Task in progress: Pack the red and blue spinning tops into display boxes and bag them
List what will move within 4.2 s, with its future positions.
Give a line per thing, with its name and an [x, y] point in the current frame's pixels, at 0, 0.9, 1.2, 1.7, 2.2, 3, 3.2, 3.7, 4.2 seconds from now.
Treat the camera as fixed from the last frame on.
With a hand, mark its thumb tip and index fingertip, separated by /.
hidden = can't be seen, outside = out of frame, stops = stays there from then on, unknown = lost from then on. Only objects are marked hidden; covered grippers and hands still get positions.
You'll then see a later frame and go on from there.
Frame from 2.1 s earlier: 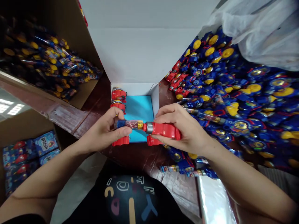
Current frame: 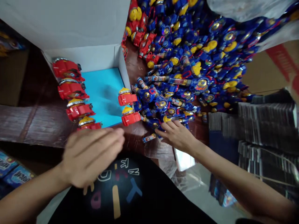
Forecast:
blue spinning top launcher: [167, 129] [182, 149] [128, 56] [89, 75] [92, 69] [90, 69] stops
blue spinning top launcher: hidden hidden hidden hidden [148, 95] [88, 85] [97, 87] stops
blue spinning top launcher: hidden hidden hidden hidden hidden hidden hidden [164, 96] [137, 83]
left hand: [114, 145]/[122, 140] [148, 155]/[156, 151] [91, 99]/[85, 71] [76, 69]/[76, 59] [88, 67]/[92, 63] [82, 63]/[89, 64] [84, 72]/[89, 64] [96, 95]/[97, 80] [101, 111]/[96, 82]
right hand: [160, 136]/[158, 132] [183, 168]/[189, 139] [119, 86]/[100, 35] [96, 77]/[77, 64] [146, 95]/[153, 91] [94, 95]/[95, 96] [107, 84]/[103, 64] [155, 103]/[167, 91] [133, 96]/[122, 36]

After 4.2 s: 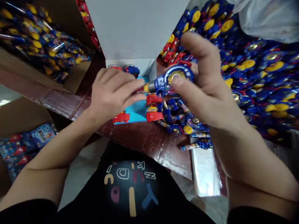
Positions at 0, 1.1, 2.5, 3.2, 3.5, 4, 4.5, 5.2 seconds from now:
blue spinning top launcher: [174, 79] [140, 101] [135, 101] stops
blue spinning top launcher: hidden [182, 126] [143, 119] [138, 116] stops
blue spinning top launcher: hidden [234, 98] [234, 98] [234, 98] [233, 95] [162, 68] [147, 68] [151, 72]
left hand: [142, 97]/[140, 78] [140, 108]/[146, 107] [121, 121]/[130, 114] [126, 123]/[134, 113] [133, 121]/[145, 120] [140, 74]/[143, 69] [136, 71]/[141, 67] [160, 107]/[163, 102]
right hand: [174, 82]/[174, 48] [174, 125]/[176, 120] [144, 124]/[139, 113] [147, 117]/[146, 96] [241, 92]/[269, 86] [163, 76]/[161, 59] [149, 72]/[143, 62] [173, 102]/[179, 97]

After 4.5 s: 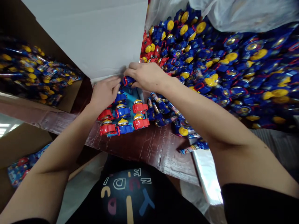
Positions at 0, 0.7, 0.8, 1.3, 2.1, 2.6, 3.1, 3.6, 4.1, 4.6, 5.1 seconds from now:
blue spinning top launcher: hidden [164, 106] [162, 105] [172, 98] [138, 88] [127, 91] [132, 101] [131, 104] [135, 101] [132, 102] [130, 102]
left hand: [120, 85]/[125, 80] [145, 115]/[148, 109] [144, 114]/[147, 108] [155, 97]/[161, 82] [120, 90]/[121, 81] [116, 90]/[118, 84] [89, 99]/[97, 94] [142, 142]/[149, 134] [144, 136]/[148, 128] [143, 138]/[148, 128] [142, 138]/[148, 129]
right hand: [131, 84]/[125, 75] [162, 107]/[168, 100] [159, 107]/[165, 101] [167, 94]/[163, 88] [142, 94]/[135, 87] [133, 100]/[126, 99] [138, 112]/[129, 110] [136, 108]/[129, 105] [136, 105]/[127, 102] [136, 106]/[127, 106] [133, 109]/[128, 109]

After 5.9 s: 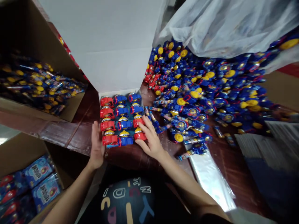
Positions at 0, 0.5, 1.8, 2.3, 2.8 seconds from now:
blue display box with lid: [123, 119] [126, 127] [129, 122] stops
left hand: [95, 147]/[91, 123] [99, 117]/[99, 116] [101, 138]/[105, 138] [132, 133]/[137, 123] [129, 127]/[137, 119]

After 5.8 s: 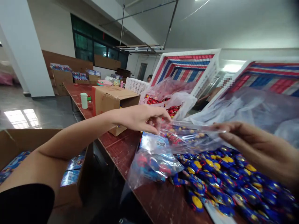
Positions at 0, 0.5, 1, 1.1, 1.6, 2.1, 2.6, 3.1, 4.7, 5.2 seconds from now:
blue spinning top launcher: [154, 164] [154, 164] [154, 164] [154, 164] [154, 164] [154, 164] [154, 164] [154, 164] [143, 139] hidden
blue display box with lid: [156, 156] [156, 156] [156, 156] [156, 156] [156, 156] [156, 156] [156, 156] [156, 156] [142, 153] [149, 150]
clear plastic bag: [171, 146] [159, 185] [151, 214] outside outside outside outside [132, 205] [160, 154] [161, 151]

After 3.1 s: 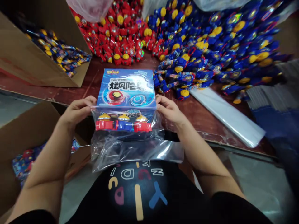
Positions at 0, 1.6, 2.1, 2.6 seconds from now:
blue spinning top launcher: [124, 124] [112, 68] hidden hidden
blue display box with lid: [126, 100] [120, 86] [123, 73] [131, 43]
clear plastic bag: [131, 138] [141, 74] [139, 66] [135, 48]
right hand: [156, 105]/[157, 107] [136, 76]/[136, 80] unknown

